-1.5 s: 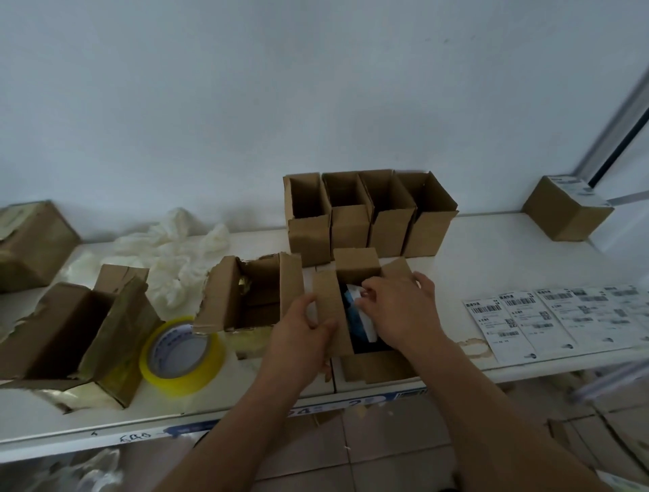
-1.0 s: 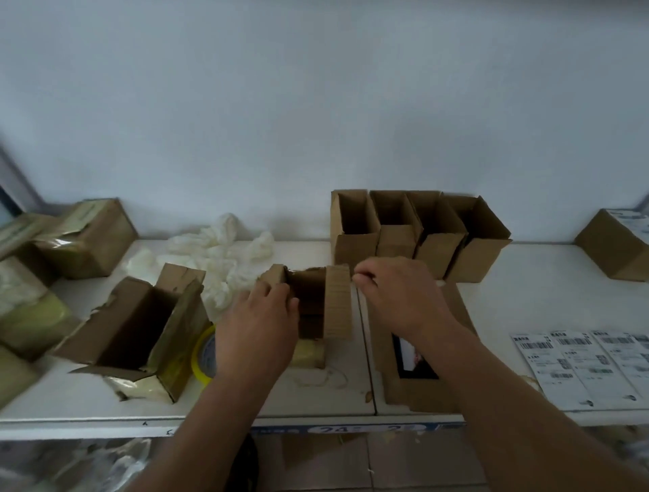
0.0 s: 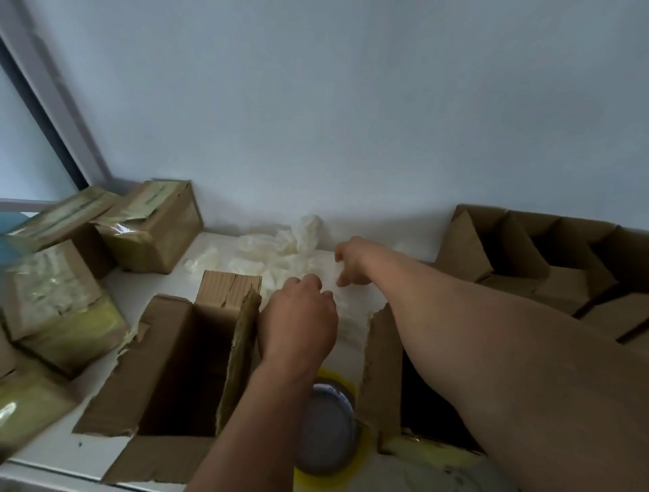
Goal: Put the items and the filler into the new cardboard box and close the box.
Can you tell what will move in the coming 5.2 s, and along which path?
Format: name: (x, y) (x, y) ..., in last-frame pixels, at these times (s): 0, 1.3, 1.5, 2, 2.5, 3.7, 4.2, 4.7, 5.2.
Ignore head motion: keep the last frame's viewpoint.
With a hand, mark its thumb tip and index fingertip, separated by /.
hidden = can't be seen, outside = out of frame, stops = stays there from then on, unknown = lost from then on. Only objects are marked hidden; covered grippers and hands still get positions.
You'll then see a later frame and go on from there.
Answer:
small brown cardboard box: hidden outside outside outside (636, 489) (626, 476) (618, 384) stops
crumpled white filler wad: (338, 269) (627, 421) (611, 431) (611, 444) (608, 467) hidden (594, 475) stops
twisted white filler strip: (335, 310) (335, 310) (335, 310) (335, 310) (335, 310) (335, 310) (335, 310) (335, 310) (318, 296)
left hand: (325, 282)/(318, 279) (603, 440)/(565, 395) (583, 444)/(557, 382) (583, 441)/(559, 375) (564, 433)/(545, 372) (569, 439)/(584, 420) (519, 355)/(505, 345) (319, 316)/(314, 301) (311, 300)/(303, 287)
right hand: (337, 280)/(337, 254) outside outside (646, 442)/(637, 431) outside/(608, 450) (599, 490)/(565, 463) (596, 379)/(555, 358) (333, 285)/(334, 268) (324, 313)/(331, 300)

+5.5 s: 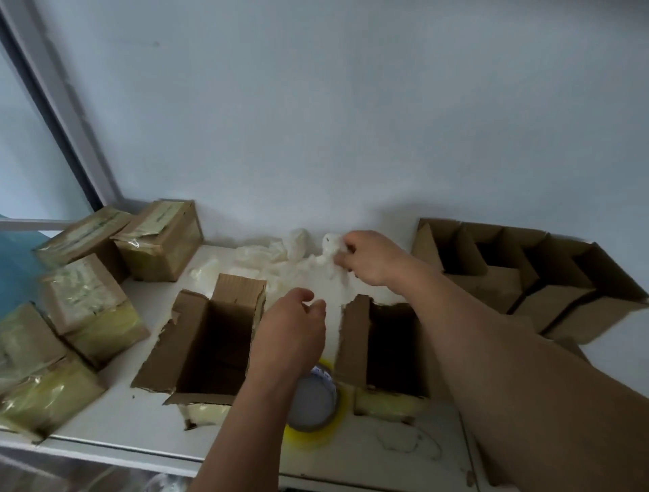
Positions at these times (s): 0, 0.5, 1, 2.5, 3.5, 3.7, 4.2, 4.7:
small brown cardboard box: (534, 353) (534, 353) (548, 419) (517, 415) (516, 413) (520, 416) (514, 413) (503, 417)
twisted white filler strip: (329, 256) (569, 301) outside (568, 420) (577, 426) (571, 427) (566, 426) (553, 430)
left hand: (319, 293)/(312, 284) (444, 321)/(444, 307) (523, 351)/(519, 334) (580, 356)/(561, 349) (567, 360)/(529, 332) (573, 364)/(532, 332) (563, 365)/(537, 331) (535, 366)/(523, 334)
right hand: (335, 252)/(346, 262) (585, 291)/(573, 272) outside (565, 409)/(570, 383) (572, 387)/(553, 377) (555, 404)/(546, 388) (547, 405)/(537, 386) (536, 411)/(515, 387)

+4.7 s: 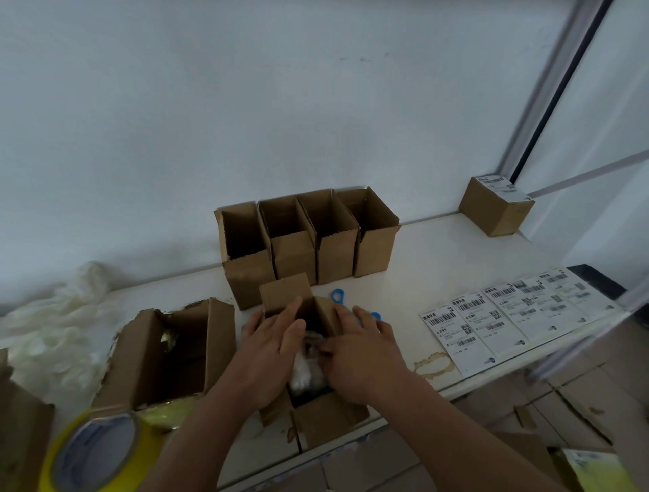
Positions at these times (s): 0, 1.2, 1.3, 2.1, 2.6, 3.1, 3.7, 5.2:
small brown cardboard box: (312, 365) (313, 369) (316, 368) (317, 376) (316, 380) (309, 377) (313, 376) (316, 376)
twisted white filler strip: (309, 367) (327, 369) (327, 369) (327, 369) (327, 369) (327, 369) hidden hidden
left hand: (297, 317)/(296, 291) (312, 309)/(259, 276) (309, 298)/(261, 270) (289, 290)/(300, 326) (303, 279)/(300, 295) (258, 292)/(273, 284) (282, 307)/(288, 298) (304, 312)/(298, 319)
right hand: (319, 352)/(312, 336) (350, 441)/(328, 333) (358, 446)/(331, 336) (321, 389)/(343, 295) (306, 393)/(330, 289) (310, 350)/(322, 303) (322, 345)/(313, 330) (304, 386)/(334, 334)

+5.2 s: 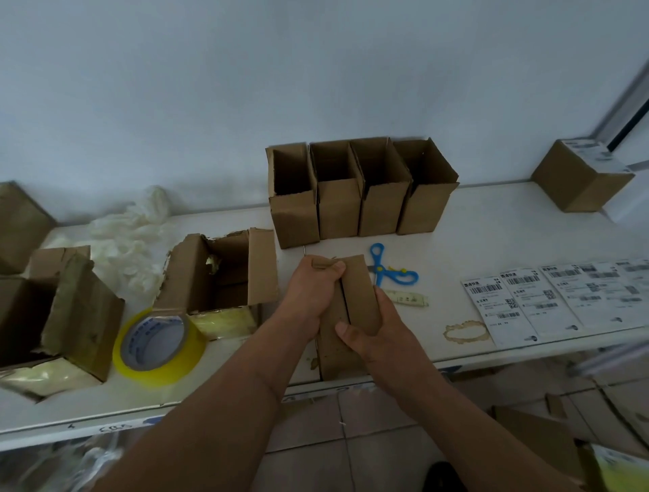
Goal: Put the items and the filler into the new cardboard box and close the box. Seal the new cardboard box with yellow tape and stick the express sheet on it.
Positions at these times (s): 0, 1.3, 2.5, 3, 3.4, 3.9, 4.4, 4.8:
yellow tape roll: (158, 346) (148, 346) (263, 412) (374, 318) (398, 325) (379, 326) (370, 323) (366, 321)
left hand: (342, 256)/(335, 262) (188, 366)/(168, 336) (203, 355)/(209, 316) (363, 232)/(372, 237) (360, 200)/(371, 210) (329, 220)/(335, 225) (322, 221)/(328, 228) (326, 250)/(326, 250)
right hand: (332, 323)/(368, 282) (228, 391)/(231, 349) (273, 370)/(256, 368) (381, 286)/(371, 301) (378, 295)/(376, 296) (338, 272)/(355, 299) (339, 267)/(348, 296) (336, 260)/(349, 288)

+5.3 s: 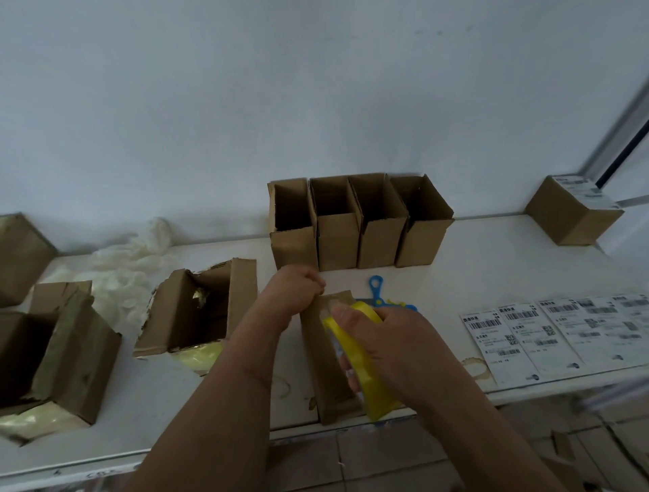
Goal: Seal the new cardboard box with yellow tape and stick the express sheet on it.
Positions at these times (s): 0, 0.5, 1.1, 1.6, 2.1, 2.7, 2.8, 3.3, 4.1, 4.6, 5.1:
small brown cardboard box: (331, 355) (334, 361) (345, 373) (343, 366) (343, 362) (322, 339) stops
yellow tape roll: (362, 360) (370, 390) (388, 469) (380, 465) (368, 468) (338, 442) (338, 437) (337, 437) (338, 433) (335, 435) (328, 438)
cream utility knife: (404, 340) (404, 340) (404, 340) (404, 340) (404, 340) (404, 340) (404, 340) (404, 340) (404, 340) (385, 333) (395, 356)
left hand: (317, 281)/(326, 284) (367, 291)/(347, 287) (375, 300)/(338, 271) (388, 364)/(348, 306) (384, 356)/(340, 296) (363, 361)/(324, 290) (362, 359)/(324, 293) (355, 370)/(320, 298) (323, 379)/(324, 393) (327, 377)/(328, 380) (326, 377)/(329, 378)
right hand: (328, 300)/(342, 332) (355, 330)/(356, 357) (366, 409)/(373, 444) (367, 431)/(362, 434) (360, 427)/(351, 418) (326, 413)/(326, 410) (326, 404)/(324, 407) (320, 390)/(316, 405) (342, 363)/(337, 397) (395, 345)/(394, 333) (394, 359)/(395, 363)

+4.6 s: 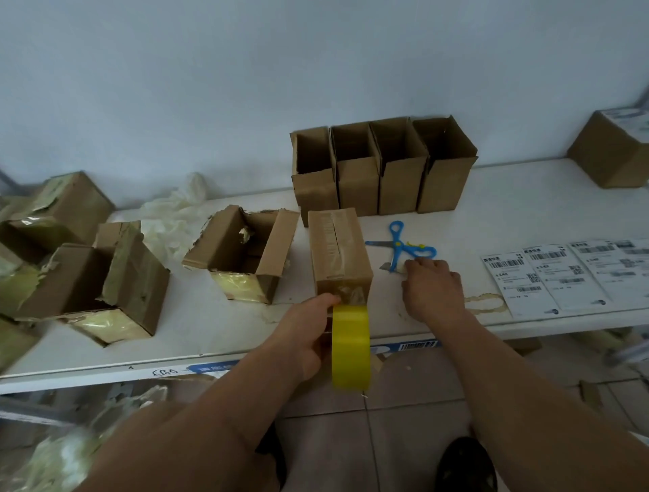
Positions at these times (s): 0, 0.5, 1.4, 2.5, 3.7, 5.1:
yellow tape roll: (351, 347) (344, 349) (351, 350) (335, 355) (328, 344) (338, 344)
cream utility knife: (402, 270) (407, 281) (388, 304) hidden (404, 285) (404, 285)
left hand: (344, 299)/(345, 303) (343, 299)/(346, 302) (337, 300)/(340, 301) (339, 303)/(342, 304) (318, 293)/(327, 295) (338, 303)/(335, 284)
right hand: (412, 281)/(412, 271) (407, 285)/(408, 289) (383, 295)/(396, 311) (343, 285)/(343, 255) (333, 300)/(331, 299) (345, 293)/(337, 298)

